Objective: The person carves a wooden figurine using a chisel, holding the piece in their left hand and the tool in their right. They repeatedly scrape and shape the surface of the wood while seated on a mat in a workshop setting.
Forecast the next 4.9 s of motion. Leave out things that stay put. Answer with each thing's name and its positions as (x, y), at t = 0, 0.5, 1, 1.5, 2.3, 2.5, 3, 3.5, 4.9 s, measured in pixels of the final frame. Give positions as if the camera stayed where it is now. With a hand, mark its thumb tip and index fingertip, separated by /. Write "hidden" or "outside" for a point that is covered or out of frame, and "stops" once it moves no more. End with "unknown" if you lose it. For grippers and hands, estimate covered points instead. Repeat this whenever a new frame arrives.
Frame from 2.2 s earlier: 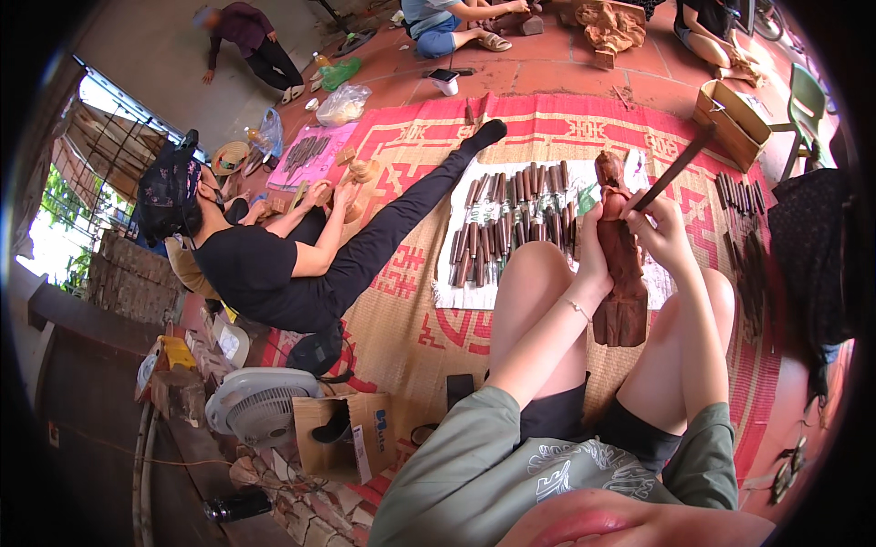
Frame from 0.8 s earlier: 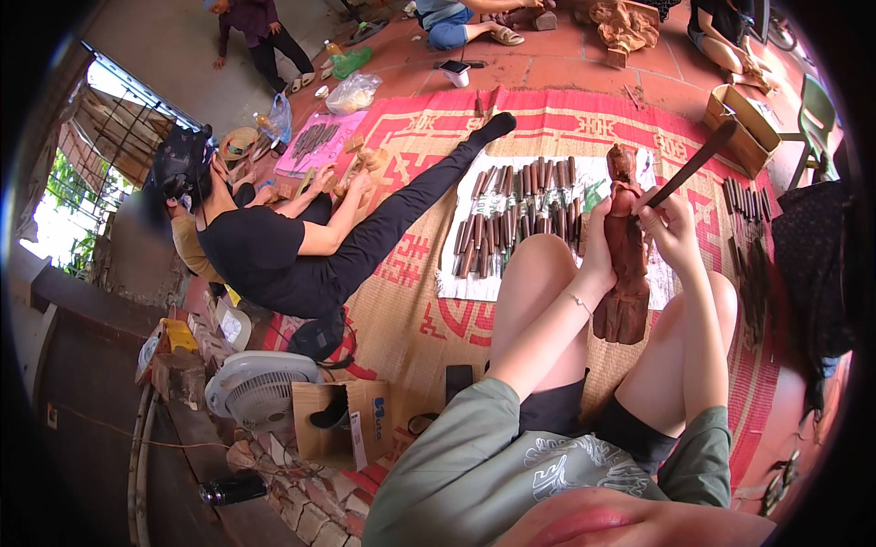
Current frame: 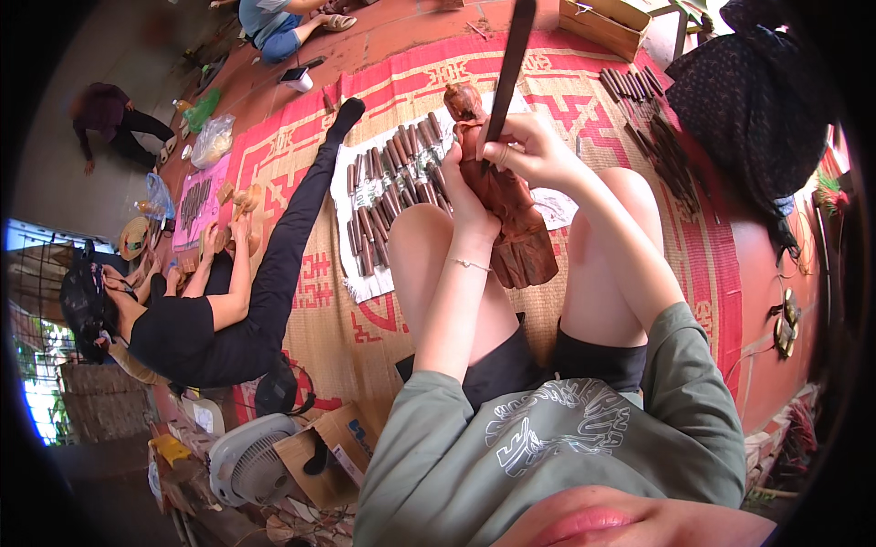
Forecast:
long dark flat chisel: (509, 75) (486, 93) (483, 96) (492, 89) (513, 81) (521, 81) (516, 70) (517, 86) (510, 70)

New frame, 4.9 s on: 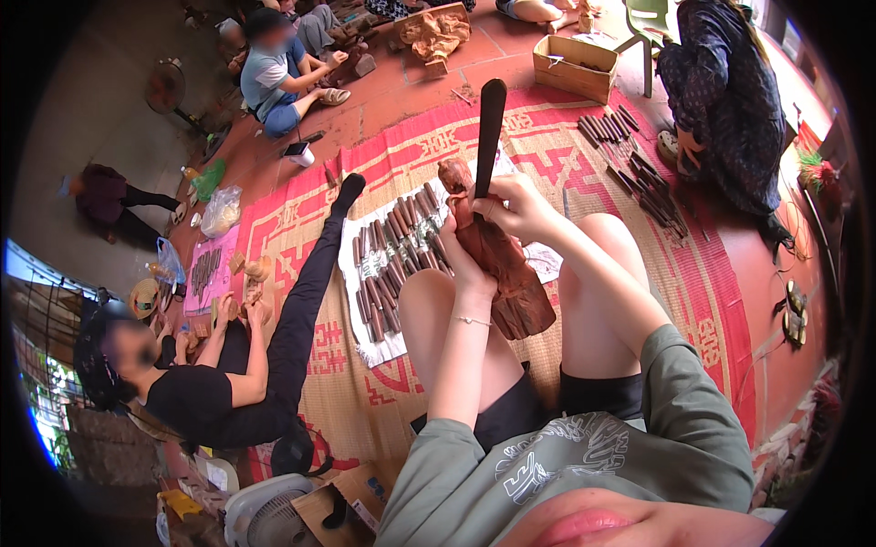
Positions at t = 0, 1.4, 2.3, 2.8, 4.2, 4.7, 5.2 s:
reddish-brown carved wooden figurine: (498, 257) (501, 258) (494, 253) (496, 252) (492, 253) (491, 252) (468, 244)
long dark flat chisel: (487, 144) (470, 157) (482, 141) (499, 135) (496, 143) (509, 144) (541, 128)
left hand: (447, 214)/(482, 195) (450, 215)/(476, 198) (447, 216)/(478, 198) (451, 217)/(478, 199) (439, 219)/(474, 202) (440, 218)/(479, 206) (408, 230)/(443, 202)
right hand: (475, 205)/(474, 202) (476, 219)/(473, 212) (479, 204)/(474, 194) (482, 205)/(477, 197) (479, 210)/(475, 205) (484, 204)/(480, 200) (502, 167)/(500, 167)

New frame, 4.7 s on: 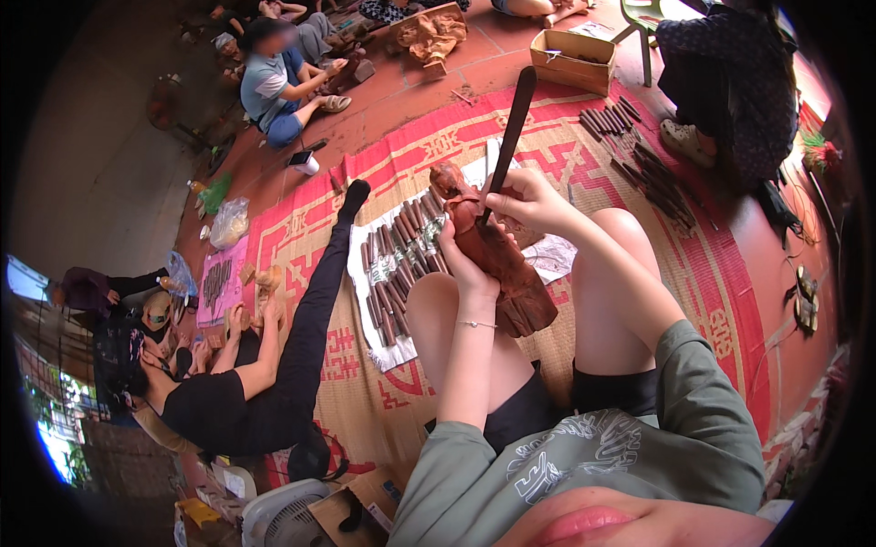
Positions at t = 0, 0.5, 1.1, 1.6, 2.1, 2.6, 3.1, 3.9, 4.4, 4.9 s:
reddish-brown carved wooden figurine: (495, 253) (473, 246) (451, 244) (451, 241) (457, 230) (460, 239) (473, 244) (510, 236) stops
long dark flat chisel: (508, 144) (539, 126) (552, 140) (526, 167) (534, 160) (536, 161) (536, 155) (564, 137) (549, 133) (517, 131)
left hand: (443, 221)/(482, 207) (412, 234)/(446, 205) (390, 253)/(420, 211) (393, 258)/(419, 217) (390, 235)/(417, 200) (404, 231)/(430, 205) (423, 226)/(448, 208) (483, 196)/(491, 191) (468, 195)/(493, 178) (462, 201)/(490, 190)
right hand: (486, 206)/(482, 202) (502, 167)/(500, 167) (508, 167)/(504, 168) (500, 199)/(503, 210) (506, 201)/(502, 207) (513, 185)/(512, 199) (506, 169)/(503, 184) (528, 127)/(511, 141) (514, 139)/(507, 147) (492, 186)/(496, 180)

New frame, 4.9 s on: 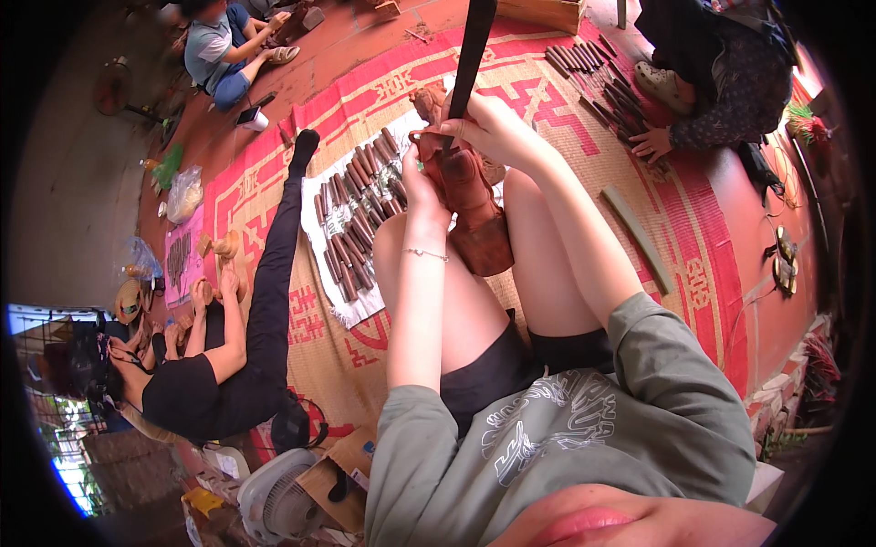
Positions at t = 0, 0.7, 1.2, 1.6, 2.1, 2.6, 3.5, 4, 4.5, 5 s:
long dark flat chisel: (469, 62) (442, 71) (431, 77) (443, 58) (441, 84) (474, 62) (443, 66) (450, 73) (446, 76) (440, 91)
right hand: (441, 124)/(447, 118) (442, 133)/(445, 126) (440, 137)/(442, 131) (438, 124)/(443, 115) (445, 141)/(446, 139) (452, 118)/(447, 112) (439, 128)/(436, 126) (442, 137)/(444, 134) (442, 138)/(441, 136) (433, 145)/(433, 136)

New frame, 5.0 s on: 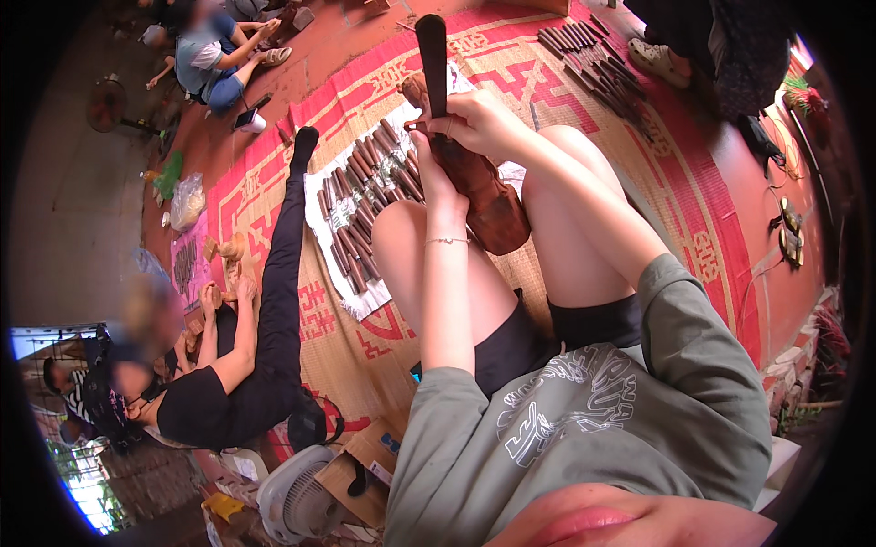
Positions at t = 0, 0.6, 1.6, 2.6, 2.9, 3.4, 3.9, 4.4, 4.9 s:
reddish-brown carved wooden figurine: (471, 170) (454, 164) (464, 166) (453, 159) (434, 161) (443, 150) (449, 158) stops
long dark flat chisel: (435, 74) (506, 50) (457, 50) (535, 79) (518, 104) (507, 91) (508, 99) (502, 103) (515, 102)
left hand: (412, 130)/(441, 112) (396, 139)/(424, 114) (407, 138)/(440, 116) (390, 152)/(413, 124) (372, 172)/(392, 137) (396, 142)/(410, 128) (422, 139)/(431, 137) stops
right hand: (432, 127)/(431, 119) (456, 88)/(452, 89) (450, 110)/(449, 110) (477, 85)/(475, 84) (474, 105)/(476, 120) (476, 108)/(488, 128) (475, 113)/(488, 130) (473, 120)/(486, 134) (476, 109)/(484, 114)

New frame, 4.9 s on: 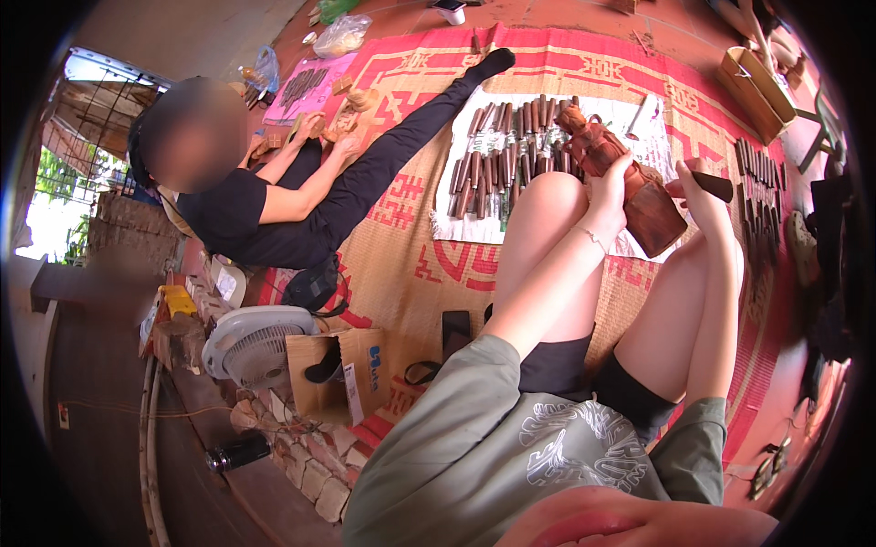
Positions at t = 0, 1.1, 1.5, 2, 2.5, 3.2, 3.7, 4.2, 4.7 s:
reddish-brown carved wooden figurine: (626, 179) (629, 183) (632, 182) (638, 185) stops
long dark flat chisel: (708, 185) (667, 96) (676, 98) (688, 107) (709, 96) (706, 93) (695, 100) (685, 90) (688, 101)
left hand: (626, 151)/(628, 153) (653, 192)/(636, 149) (651, 189)/(645, 161) (661, 198)/(648, 157) (663, 202)/(653, 161) (666, 199)/(655, 164) (662, 200)/(653, 168) (659, 203)/(641, 164) (665, 208)/(644, 164)
right hand: (679, 162)/(678, 170) (646, 128)/(647, 118) (653, 129)/(655, 116) (659, 132)/(660, 120) (666, 137)/(666, 127) (670, 136)/(669, 129) (659, 144)/(656, 135) (667, 144)/(666, 135) (658, 154)/(657, 147)

